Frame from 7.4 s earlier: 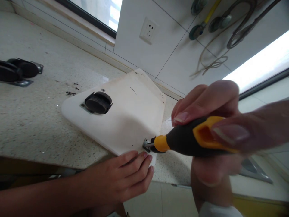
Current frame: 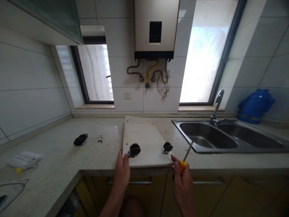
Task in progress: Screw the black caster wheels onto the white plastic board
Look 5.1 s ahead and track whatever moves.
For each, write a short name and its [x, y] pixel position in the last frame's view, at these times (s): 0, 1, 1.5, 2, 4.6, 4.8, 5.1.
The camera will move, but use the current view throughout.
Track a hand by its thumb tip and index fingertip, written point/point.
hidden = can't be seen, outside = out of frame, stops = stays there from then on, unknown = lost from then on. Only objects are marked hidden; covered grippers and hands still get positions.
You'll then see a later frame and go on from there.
yellow and black screwdriver: [183, 164] [184, 171] [185, 147] [173, 128] [159, 124] stops
white plastic board: [144, 142] [146, 138] [141, 133] [131, 138] [135, 141] stops
black caster wheel: [79, 142] [79, 142] [79, 142] [79, 142] [111, 149] stops
left hand: [125, 153]/[124, 147] [119, 122]/[116, 123] [119, 130]/[115, 130] [119, 154]/[119, 151] [114, 152]/[113, 147] stops
right hand: [175, 161]/[172, 157] [178, 168]/[172, 170] [180, 142]/[178, 142] [167, 126]/[169, 126] [154, 124]/[155, 124] stops

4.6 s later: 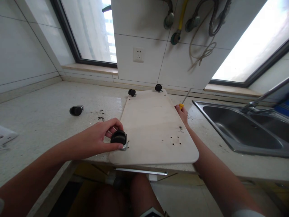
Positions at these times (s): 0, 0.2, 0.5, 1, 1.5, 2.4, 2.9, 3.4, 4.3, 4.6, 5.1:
yellow and black screwdriver: [182, 105] [181, 106] [182, 106] [181, 106] [182, 105] [182, 106] [182, 105] [177, 112] [159, 139] stops
black caster wheel: [119, 139] [119, 138] [120, 140] [119, 142] [120, 143] [120, 143] [120, 143] [120, 143] [124, 142] [121, 142] [121, 142]
left hand: [125, 145]/[121, 134] [125, 145]/[120, 132] [126, 146]/[122, 133] [124, 149]/[127, 139] [125, 146]/[127, 140] [126, 147]/[128, 140] [127, 147]/[128, 144] [124, 147]/[130, 139] [125, 149]/[133, 134] [110, 117]/[112, 118] [97, 119]/[101, 121]

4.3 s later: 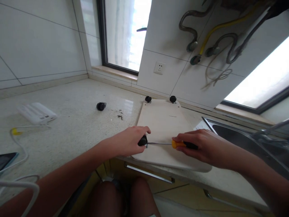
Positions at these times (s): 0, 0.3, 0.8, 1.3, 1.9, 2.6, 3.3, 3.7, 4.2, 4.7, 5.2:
yellow and black screwdriver: [176, 144] [175, 143] [175, 144] [175, 144] [175, 144] [191, 142] [190, 141] [189, 141] [188, 139] stops
small black screw: hidden hidden hidden [119, 117] [148, 119] [158, 129] [156, 130] [156, 131] [154, 130] [154, 127] [154, 127]
left hand: [144, 148]/[150, 136] [132, 118]/[132, 119] [118, 117]/[119, 119] [117, 117]/[118, 118] [148, 120]/[147, 118] [160, 130]/[157, 127] [158, 132]/[155, 130] [160, 133]/[155, 129] [157, 131]/[153, 127] [149, 123]/[150, 117] [150, 126]/[147, 131]
right hand: [176, 147]/[173, 146] [175, 147]/[176, 148] [176, 148]/[177, 148] [177, 148]/[178, 148] [177, 149]/[177, 147] [192, 144]/[186, 141] [192, 145]/[185, 141] [190, 145]/[183, 140] [193, 144]/[194, 138] [194, 142]/[195, 138] [193, 142]/[193, 138]

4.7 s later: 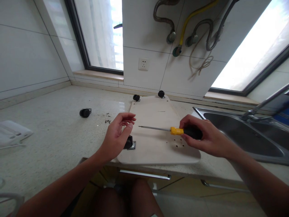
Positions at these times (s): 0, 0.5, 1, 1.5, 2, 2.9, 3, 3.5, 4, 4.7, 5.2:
yellow and black screwdriver: [176, 131] [175, 131] [174, 127] [162, 97] [160, 89] [165, 95] [165, 96] [166, 98] [153, 107] stops
black caster wheel: [129, 143] [130, 144] [120, 138] [105, 122] [121, 129] [125, 145] [126, 144] stops
small black screw: [140, 126] [140, 126] [140, 120] [126, 81] [127, 76] [130, 99] [132, 103] [142, 122] [135, 133] stops
left hand: [132, 123]/[134, 117] [135, 126]/[134, 131] [119, 113]/[123, 128] [110, 114]/[109, 114] [125, 135]/[127, 124] [128, 150]/[132, 144] [129, 150]/[133, 143] [129, 147]/[134, 140] stops
right hand: [181, 135]/[182, 130] [180, 135]/[181, 131] [177, 131]/[178, 127] [164, 100]/[169, 97] [160, 92]/[166, 90] [162, 95]/[170, 92] unknown

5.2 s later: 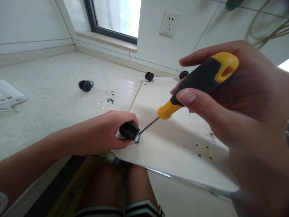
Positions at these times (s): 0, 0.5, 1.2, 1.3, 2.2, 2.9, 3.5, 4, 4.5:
yellow and black screwdriver: [187, 90] [182, 92] [182, 100] [175, 100] [140, 102] [140, 103] [140, 97] [142, 98] [142, 100]
small black screw: [140, 133] [138, 134] [136, 134] [134, 137] [127, 149] [124, 154] [129, 149] stops
left hand: [129, 140]/[136, 133] [129, 141]/[136, 134] [129, 141]/[136, 135] [129, 141]/[137, 134] [132, 145]/[135, 133] [134, 144]/[134, 132] stops
right hand: [174, 100]/[184, 65] [184, 87]/[173, 52] [175, 113]/[159, 50] unknown

